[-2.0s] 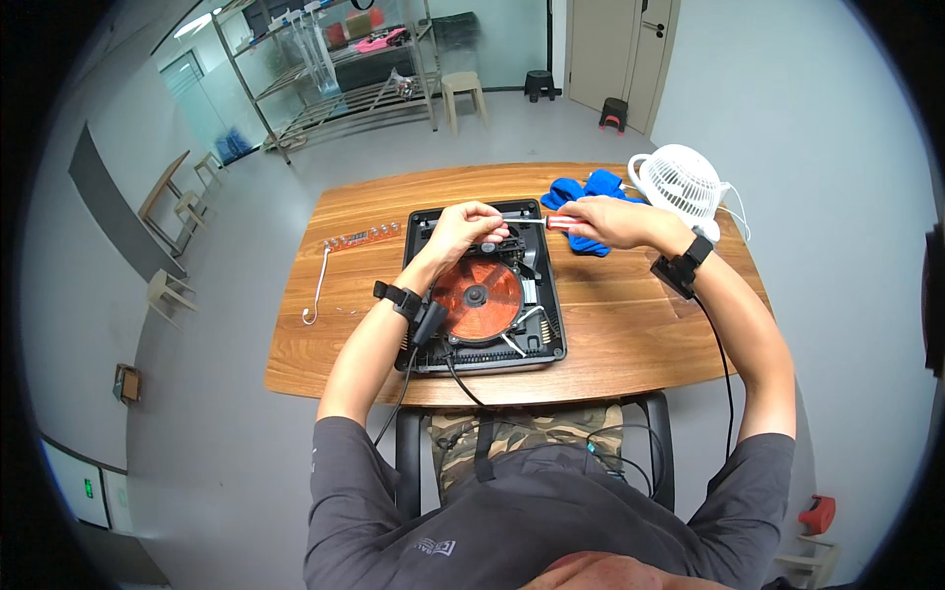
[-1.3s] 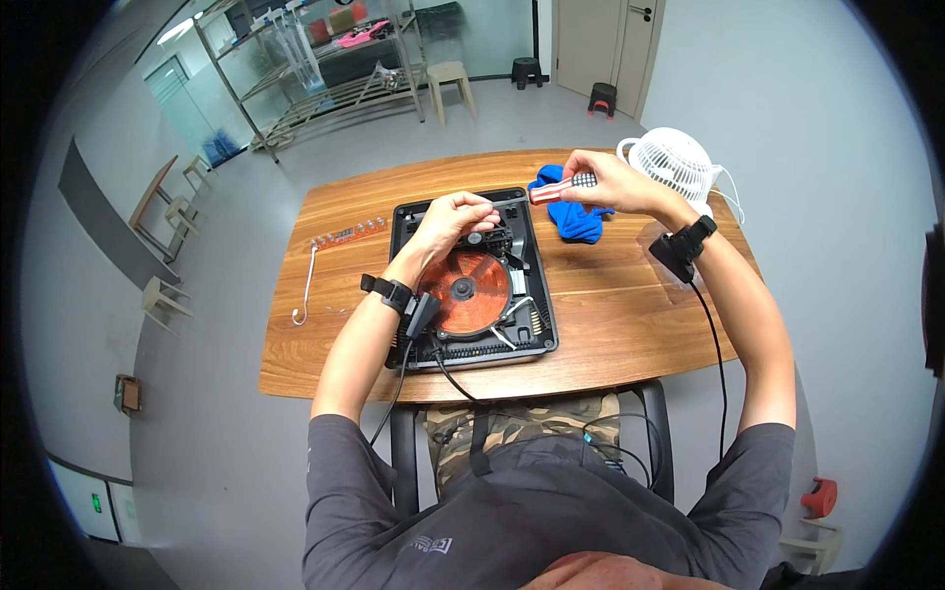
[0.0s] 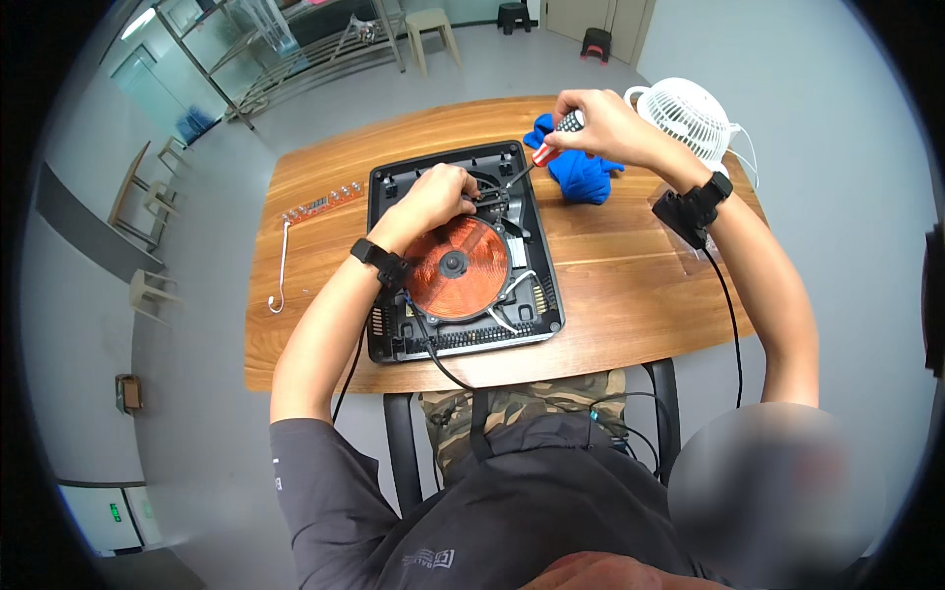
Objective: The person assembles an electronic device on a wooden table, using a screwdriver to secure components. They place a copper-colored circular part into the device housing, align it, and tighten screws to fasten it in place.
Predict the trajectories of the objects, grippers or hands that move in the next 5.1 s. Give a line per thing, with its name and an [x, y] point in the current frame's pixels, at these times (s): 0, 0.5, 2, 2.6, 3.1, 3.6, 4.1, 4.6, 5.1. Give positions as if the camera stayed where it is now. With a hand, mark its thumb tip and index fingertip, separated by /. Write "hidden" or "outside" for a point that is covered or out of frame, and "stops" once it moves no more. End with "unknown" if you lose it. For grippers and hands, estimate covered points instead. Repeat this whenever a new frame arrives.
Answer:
screwdriver with stars-and-stripes handle: [545, 153] [536, 156] [500, 162] [503, 152] [509, 146] [512, 142] [509, 153] [506, 157] [503, 162]
right hand: [547, 140]/[562, 127] [533, 135]/[547, 122] [484, 133]/[504, 127] [505, 134]/[518, 133] [509, 123]/[525, 115] [510, 117]/[527, 111] [504, 123]/[523, 114] [487, 136]/[509, 120] [491, 136]/[497, 111]

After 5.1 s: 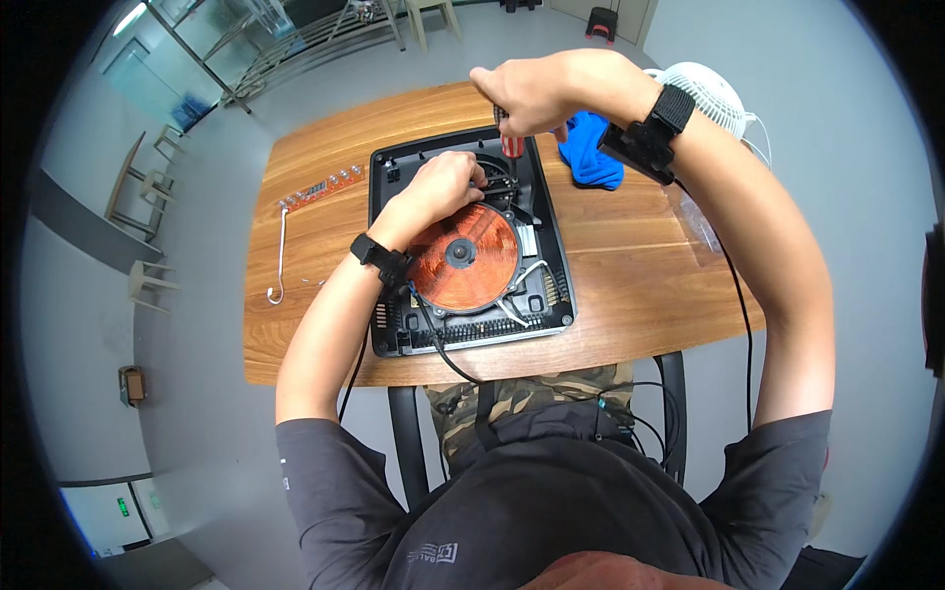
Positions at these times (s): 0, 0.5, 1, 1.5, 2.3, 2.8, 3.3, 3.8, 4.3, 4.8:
right hand: [500, 119]/[506, 91] [491, 105]/[501, 86] [506, 112]/[515, 88] [512, 115]/[528, 101] [504, 130]/[490, 114] [494, 109]/[502, 97] [488, 113]/[511, 110] [505, 114]/[498, 90] [484, 123]/[504, 105] [494, 124]/[496, 104]

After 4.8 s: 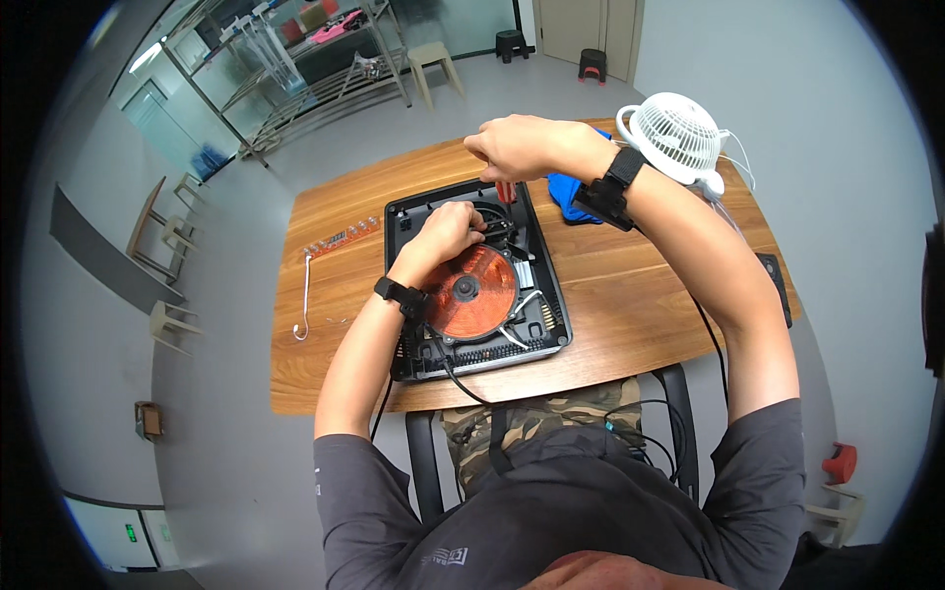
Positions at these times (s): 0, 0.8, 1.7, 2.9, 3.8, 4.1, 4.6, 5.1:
screwdriver with stars-and-stripes handle: [506, 190] [509, 193] [504, 194] [506, 196] [439, 211] [430, 228] stops
left hand: [478, 240]/[479, 229] [479, 240]/[479, 229] [347, 270]/[346, 259] [358, 310]/[354, 308] [413, 269]/[417, 262] [421, 273]/[422, 269] stops
right hand: [487, 175]/[487, 158] [501, 176]/[521, 174] [487, 173]/[505, 167] [491, 179]/[501, 172] [443, 206]/[445, 179] [429, 226]/[431, 199] stops

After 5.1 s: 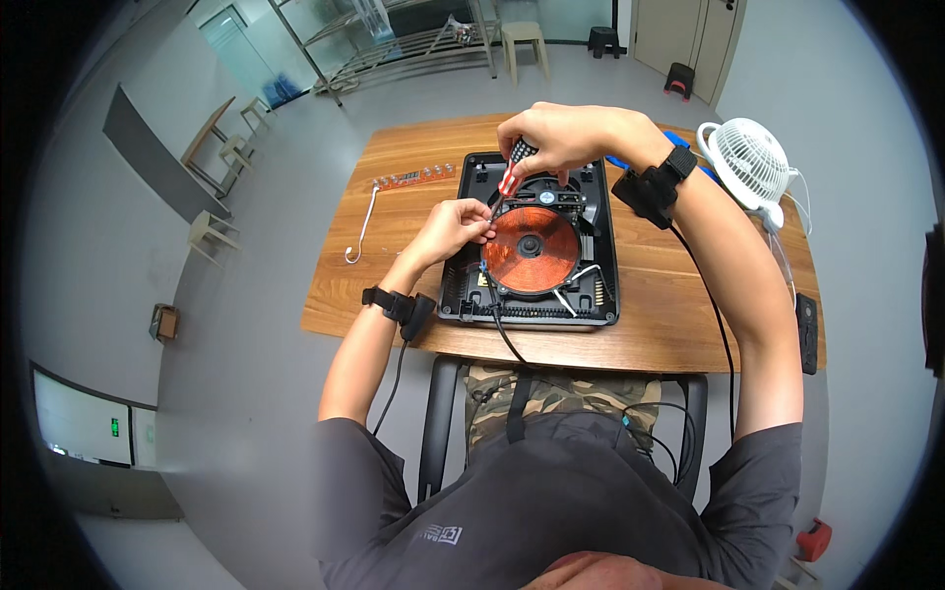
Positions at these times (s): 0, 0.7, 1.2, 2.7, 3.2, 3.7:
screwdriver with stars-and-stripes handle: [509, 181] [511, 179] [516, 155] [509, 156] stops
small metal screw: [490, 226] [494, 222] [504, 205] hidden hidden hidden
left hand: [487, 223]/[489, 222] [491, 224]/[491, 219] [505, 210]/[505, 195] stops
right hand: [512, 177]/[521, 158] [513, 170]/[522, 149] [509, 136]/[519, 119] [495, 141]/[504, 124] [492, 147]/[503, 128] [495, 135]/[511, 125]

